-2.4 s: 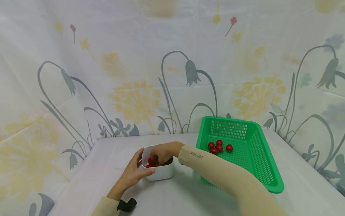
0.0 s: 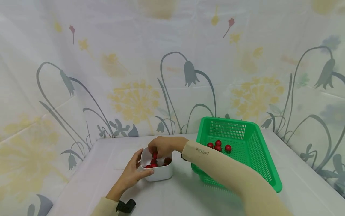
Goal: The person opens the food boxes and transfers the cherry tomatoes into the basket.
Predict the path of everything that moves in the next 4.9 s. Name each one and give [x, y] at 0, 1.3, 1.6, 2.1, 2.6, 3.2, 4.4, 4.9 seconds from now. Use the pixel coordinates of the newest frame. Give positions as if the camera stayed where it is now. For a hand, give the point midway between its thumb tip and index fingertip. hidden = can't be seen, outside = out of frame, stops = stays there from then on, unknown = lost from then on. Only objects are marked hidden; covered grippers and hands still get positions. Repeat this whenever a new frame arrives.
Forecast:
red cherry tomato: [155, 155] [205, 146] [208, 155] [211, 164] stops
right hand: [157, 155] [207, 147] [209, 155] [210, 158] [208, 150] [185, 139] [155, 158] [152, 164]

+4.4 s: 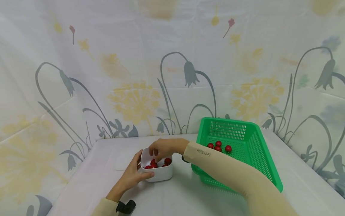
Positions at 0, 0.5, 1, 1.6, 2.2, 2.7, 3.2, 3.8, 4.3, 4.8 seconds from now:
red cherry tomato: [155, 166] hidden hidden hidden [153, 157] [162, 143] [189, 137] [209, 147] [209, 153] [211, 158]
right hand: [155, 159] [152, 164] [154, 167] [155, 167] [155, 159] [164, 144] [191, 137] [209, 147] [210, 152] [210, 150]

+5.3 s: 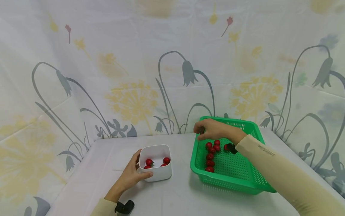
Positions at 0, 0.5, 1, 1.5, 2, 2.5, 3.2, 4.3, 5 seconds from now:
red cherry tomato: [149, 162] [149, 162] [149, 162] [149, 162] [152, 162] [152, 162] [153, 156] [194, 140] [213, 151]
right hand: [197, 137] [170, 145] [154, 157] [150, 162] [155, 166] [156, 165] [154, 159] [193, 143] [213, 153]

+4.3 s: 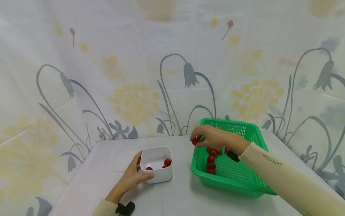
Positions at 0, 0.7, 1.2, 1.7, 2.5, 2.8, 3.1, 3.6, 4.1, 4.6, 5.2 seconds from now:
red cherry tomato: [195, 142] [214, 153] [217, 157] [217, 160] stops
right hand: [194, 144] [214, 155] [215, 157] [215, 152] [188, 142] [167, 150] [158, 158] [159, 162] [159, 163] [160, 167] [156, 167]

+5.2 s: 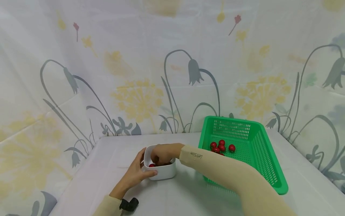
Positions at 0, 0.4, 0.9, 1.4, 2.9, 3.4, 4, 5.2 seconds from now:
red cherry tomato: hidden hidden [160, 153] [189, 138] [227, 157] stops
right hand: [160, 164] [159, 164] [161, 154] [188, 140] [224, 151] [217, 143] [186, 137] [156, 165]

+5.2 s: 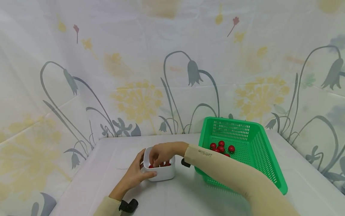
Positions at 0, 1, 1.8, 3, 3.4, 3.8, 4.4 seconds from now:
red cherry tomato: hidden hidden hidden [157, 157] [162, 150] [182, 143] [211, 148]
right hand: [155, 166] [156, 163] [161, 166] [157, 161] [163, 152] [183, 144] [210, 149]

